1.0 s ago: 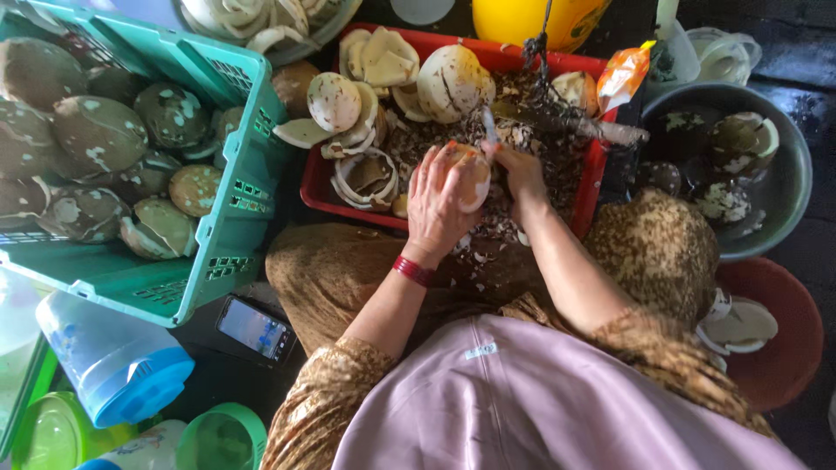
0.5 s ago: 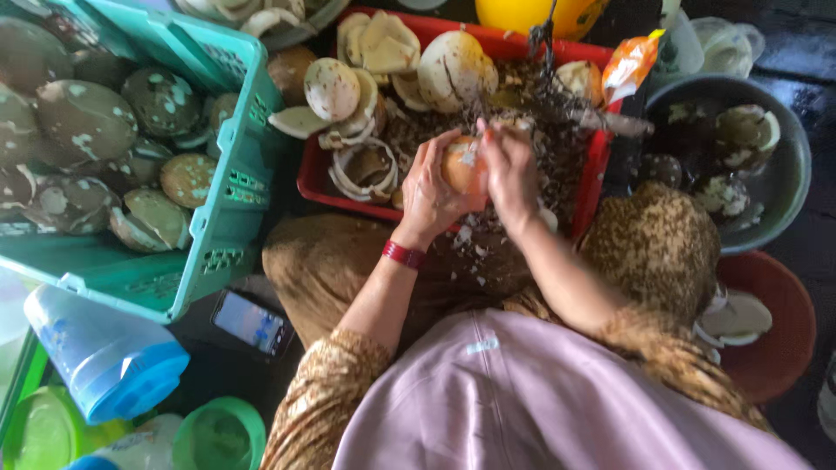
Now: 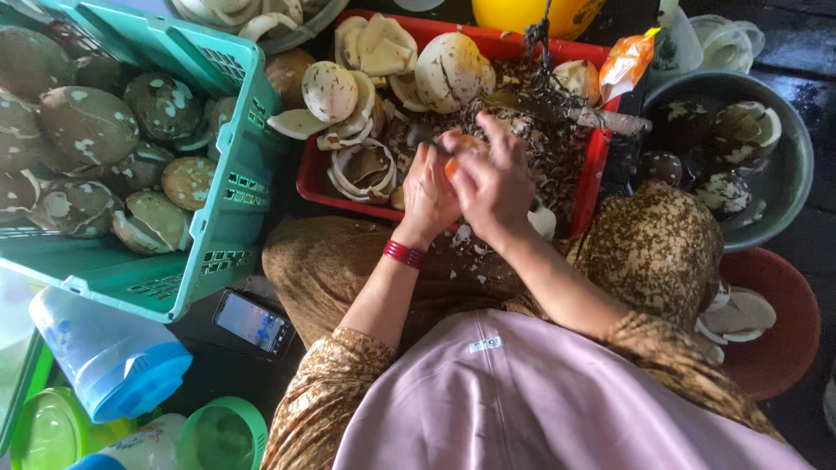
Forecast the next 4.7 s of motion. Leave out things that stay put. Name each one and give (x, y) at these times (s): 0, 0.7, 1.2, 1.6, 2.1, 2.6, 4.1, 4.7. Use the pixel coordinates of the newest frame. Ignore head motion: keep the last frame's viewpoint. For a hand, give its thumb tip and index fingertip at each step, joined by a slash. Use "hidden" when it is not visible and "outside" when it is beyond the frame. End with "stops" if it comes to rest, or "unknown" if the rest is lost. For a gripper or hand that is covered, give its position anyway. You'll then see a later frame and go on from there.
small paring knife: (428, 142) (471, 110) (492, 120) (488, 114) (481, 118) (476, 122) hidden (440, 166)
left hand: (476, 181)/(459, 134) (480, 196)/(456, 134) (482, 204)/(462, 138) (481, 196)/(452, 138) (482, 194)/(459, 138) (475, 201)/(468, 135) (477, 181)/(462, 132) (475, 180)/(444, 127)
right hand: (462, 152)/(465, 148) (474, 134)/(470, 130) (493, 125)/(481, 124) (486, 133)/(475, 134) (481, 147)/(474, 145) (483, 142)/(477, 146) (458, 155)/(462, 145) (462, 159)/(464, 146)

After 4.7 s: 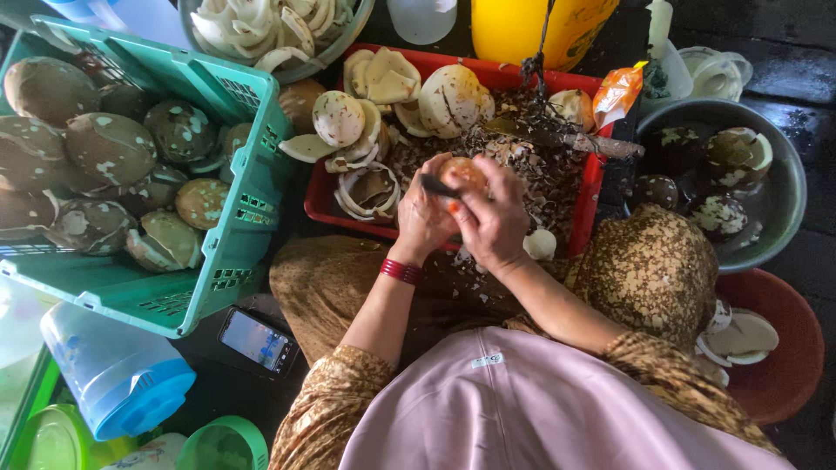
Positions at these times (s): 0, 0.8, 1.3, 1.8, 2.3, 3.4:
round brown-skinned coconut kernel: (460, 180) (460, 187) (474, 189) (470, 196) (468, 191) (471, 185)
small paring knife: (441, 188) (465, 157) (478, 141) (482, 145) (483, 144) (476, 133)
left hand: (476, 202)/(445, 151) (479, 209)/(452, 156) (480, 226)/(466, 160) (487, 221)/(458, 164) (475, 218)/(457, 153) (488, 221)/(461, 155)
right hand: (463, 182)/(465, 169) (466, 168)/(471, 175) (493, 155)/(481, 160) (483, 161)/(476, 166) (498, 157)/(483, 162) (485, 160)/(482, 160)

